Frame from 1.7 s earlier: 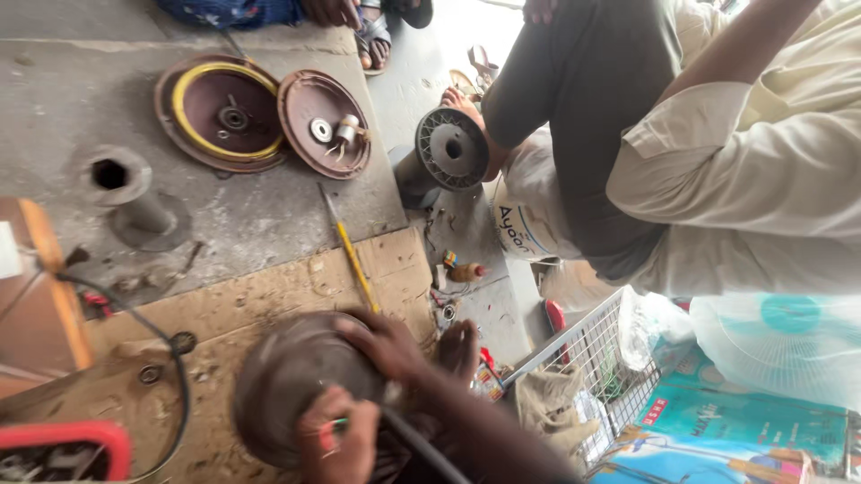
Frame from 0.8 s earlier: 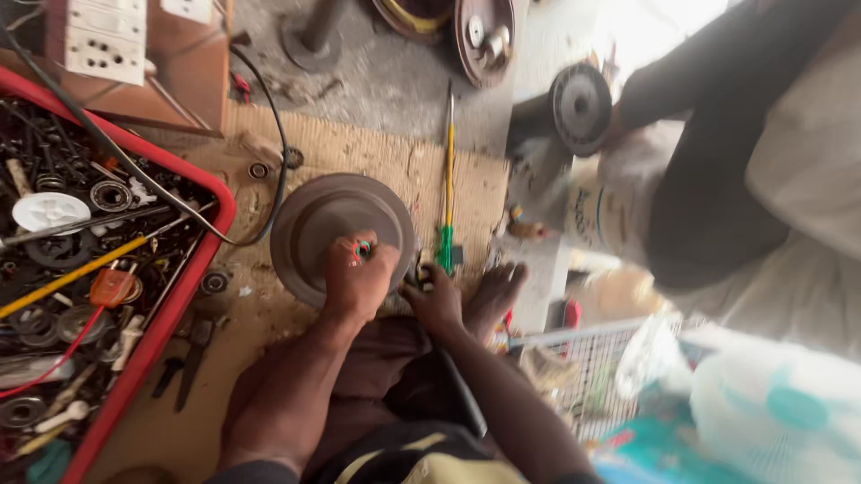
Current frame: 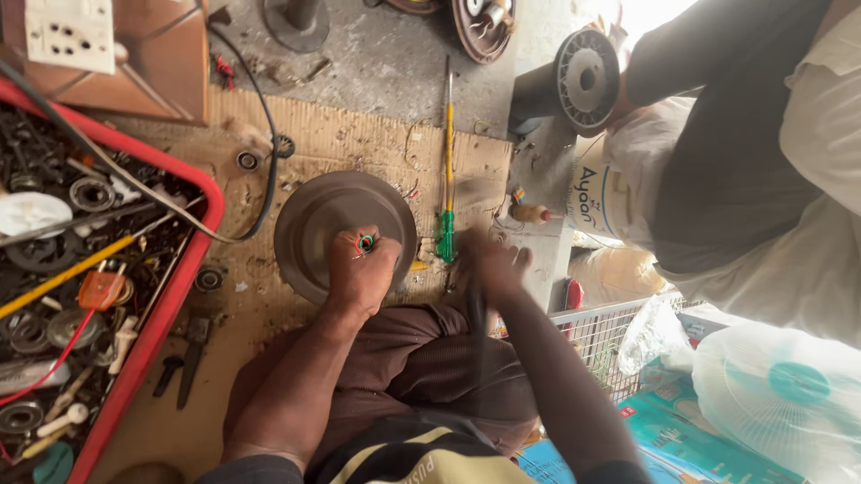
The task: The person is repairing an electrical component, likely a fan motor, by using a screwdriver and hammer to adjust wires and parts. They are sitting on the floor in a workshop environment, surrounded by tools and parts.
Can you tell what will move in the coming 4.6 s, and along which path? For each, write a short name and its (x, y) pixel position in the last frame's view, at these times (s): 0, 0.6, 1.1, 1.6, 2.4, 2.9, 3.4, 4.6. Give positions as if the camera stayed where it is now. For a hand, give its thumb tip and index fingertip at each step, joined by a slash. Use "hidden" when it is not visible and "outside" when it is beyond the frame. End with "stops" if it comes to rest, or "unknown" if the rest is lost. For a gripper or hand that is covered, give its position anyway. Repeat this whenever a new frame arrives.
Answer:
round brown fan motor with wires: (346, 239) (328, 238) (326, 240) (323, 235) stops
hammer with black handle: (478, 298) (485, 363) (461, 335) (454, 320) (453, 314) (447, 309) stops
left hand: (387, 245)/(371, 259) (367, 242)/(347, 258) (369, 244)/(350, 263) (386, 252)/(358, 262) (386, 257)/(357, 263) (385, 258)/(359, 263) (381, 259)/(356, 262) (379, 254)/(352, 257)
right hand: (506, 221)/(492, 221) (455, 299)/(451, 282) (426, 286)/(432, 259) (445, 304)/(451, 292) (430, 300)/(436, 292) (386, 284)/(391, 260) (394, 287)/(400, 282) (412, 275)/(415, 240)

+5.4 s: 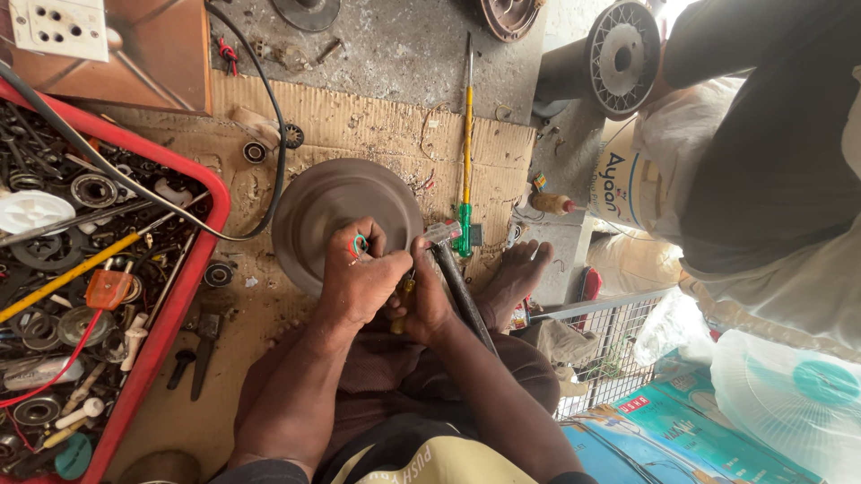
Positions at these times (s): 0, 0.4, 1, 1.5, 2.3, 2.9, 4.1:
round brown fan motor with wires: (347, 229) (349, 217) (340, 221) (341, 216) (333, 232) (333, 232) (328, 201)
small yellow screwdriver: (406, 285) (400, 283) (404, 279) (412, 269) (371, 405) (422, 325) (388, 192)
left hand: (401, 255)/(375, 260) (387, 244)/(366, 247) (388, 238)/(365, 245) (391, 230)/(372, 241) (338, 332)/(350, 321) (42, 361)/outside (347, 230)/(337, 222)
right hand: (426, 241)/(390, 268) (403, 254)/(380, 273) (398, 255)/(383, 284) (409, 250)/(403, 245) (372, 352)/(354, 363) (402, 272)/(410, 275) (361, 189)/(361, 174)

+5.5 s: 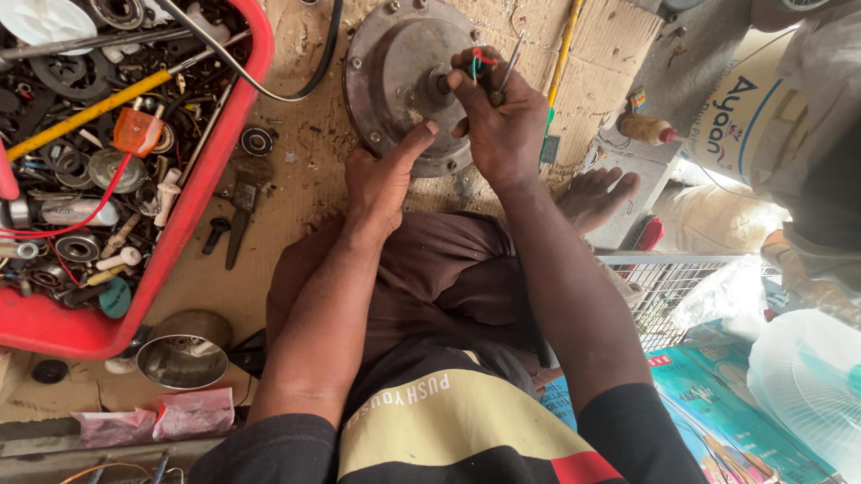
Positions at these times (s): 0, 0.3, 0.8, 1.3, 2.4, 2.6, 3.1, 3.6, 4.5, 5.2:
round brown fan motor with wires: (414, 85) (419, 88) (423, 106) (427, 114) (429, 129) (436, 126) (421, 103) (451, 89) (468, 47) (475, 74)
hammer with black handle: (538, 329) (538, 329) (538, 329) (538, 329) (538, 329) (538, 329) (538, 329) (538, 329) (572, 254) (527, 268)
small yellow screwdriver: (506, 81) (506, 85) (489, 156) (459, 184) (482, 133) (469, 139) (465, 159) (490, 183) (523, 127) (506, 162)
left hand: (428, 132)/(411, 122) (430, 133)/(409, 122) (427, 141)/(408, 141) (424, 150)/(381, 110) (453, 142)/(450, 121) (425, 142)/(403, 102) (467, 71)/(480, 93) (532, 96)/(512, 142) (547, 91)/(535, 118) (552, 79)/(527, 109)
right hand: (458, 76)/(460, 59) (459, 83)/(460, 62) (470, 119)/(484, 95) (454, 191)/(458, 170) (473, 136)/(467, 125) (469, 155)/(465, 126) (498, 166)/(474, 157) (495, 174)/(468, 154) (559, 237)/(552, 231) (516, 300)/(542, 265)

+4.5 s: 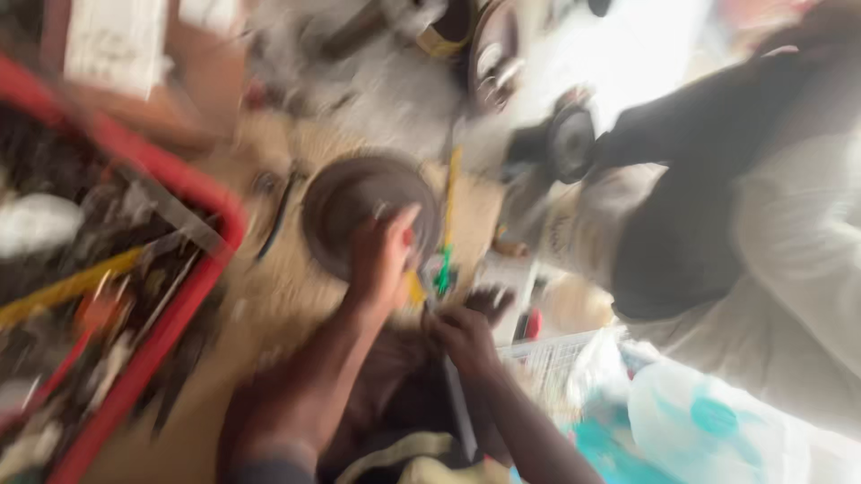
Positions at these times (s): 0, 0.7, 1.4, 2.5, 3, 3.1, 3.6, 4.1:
round brown fan motor with wires: (371, 219) (379, 240) (360, 233) (371, 239) (364, 275) (372, 278) (363, 358) outside
hammer with black handle: (451, 363) (418, 378) (449, 372) (410, 378) stops
small yellow screwdriver: (410, 272) (401, 297) (387, 289) (385, 297) (376, 334) (383, 343) (374, 445) outside
black plastic spool: (558, 145) (558, 145) (558, 145) (558, 145) (558, 145) (558, 145) (603, 237) (402, 318)
left hand: (425, 249)/(418, 266) (427, 244)/(413, 262) (415, 243)/(404, 259) (415, 254)/(400, 274) (407, 299)/(380, 306) (411, 312)/(380, 318) (391, 380)/(354, 387) outside
right hand: (442, 354)/(437, 351) (412, 418)/(431, 382) (464, 440)/(465, 434) (471, 434)/(462, 459) (513, 296)/(516, 296) (562, 229)/(549, 223) (582, 278)/(600, 253) (404, 355)/(399, 320)

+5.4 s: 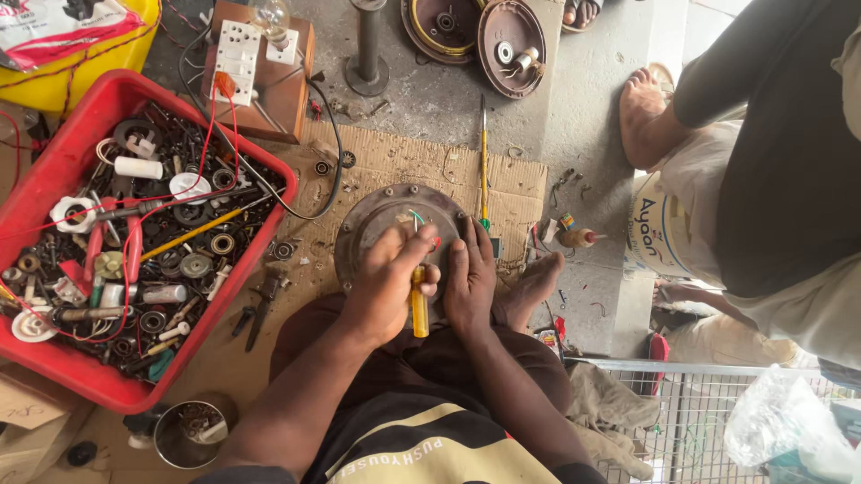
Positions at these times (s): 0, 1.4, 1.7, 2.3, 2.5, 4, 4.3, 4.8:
round brown fan motor with wires: (406, 245) (387, 239) (386, 235) (383, 237) (382, 238) (406, 250) (408, 248) (409, 243)
small yellow screwdriver: (418, 289) (286, 278) (286, 278) (286, 278) (287, 276) (447, 289) stops
left hand: (426, 235)/(430, 239) (376, 251)/(373, 211) (382, 256)/(383, 216) (246, 259)/(246, 250) (290, 282)/(280, 279) (425, 252)/(421, 229) (421, 252)/(430, 227) (425, 253)/(428, 230)
right hand: (460, 247)/(464, 220) (387, 249)/(438, 199) (424, 279)/(464, 207) (395, 242)/(398, 222) (394, 243)/(401, 225) (460, 302)/(452, 285) stops

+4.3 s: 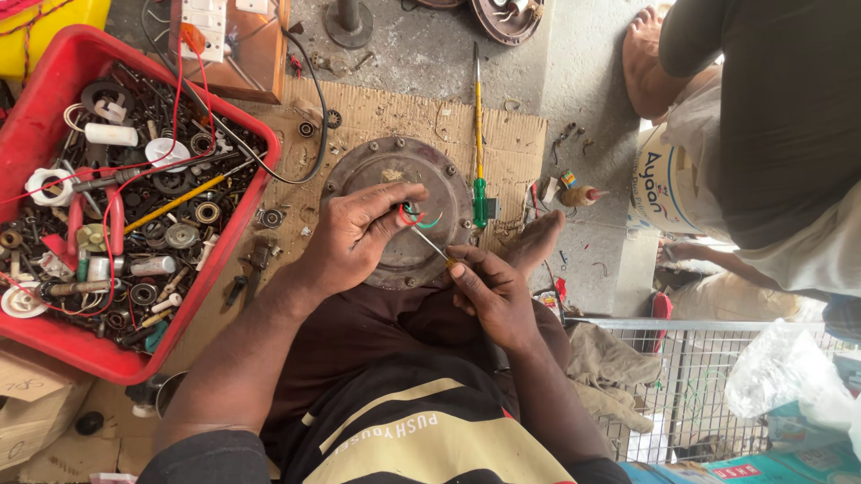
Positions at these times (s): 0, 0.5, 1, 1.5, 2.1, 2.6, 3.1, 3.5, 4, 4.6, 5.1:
round brown fan motor with wires: (397, 212) (398, 208) (400, 210) (404, 210) (401, 207) (382, 212) (379, 223) (388, 219) (395, 219) (397, 215) (398, 212)
small yellow screwdriver: (444, 255) (444, 256) (444, 251) (433, 251) (420, 252) (426, 243) (449, 217) (536, 216) (440, 248) (429, 255) (431, 240)
left hand: (411, 216)/(420, 189) (416, 218)/(418, 192) (411, 218)/(417, 194) (412, 218)/(417, 195) (412, 213)/(407, 191) (408, 214)/(399, 197) (422, 206)/(396, 208) (404, 221)/(400, 203) (401, 217)/(410, 199) (407, 219)/(405, 194) (418, 209)/(396, 202)
right hand: (457, 268)/(448, 251) (456, 268)/(448, 250) (452, 267)/(446, 246) (434, 270)/(429, 249) (423, 262)/(421, 243) (428, 247)/(424, 228) (433, 224)/(437, 211) (529, 224)/(524, 208) (439, 262)/(438, 246) (430, 253)/(421, 244) (427, 237)/(424, 220)

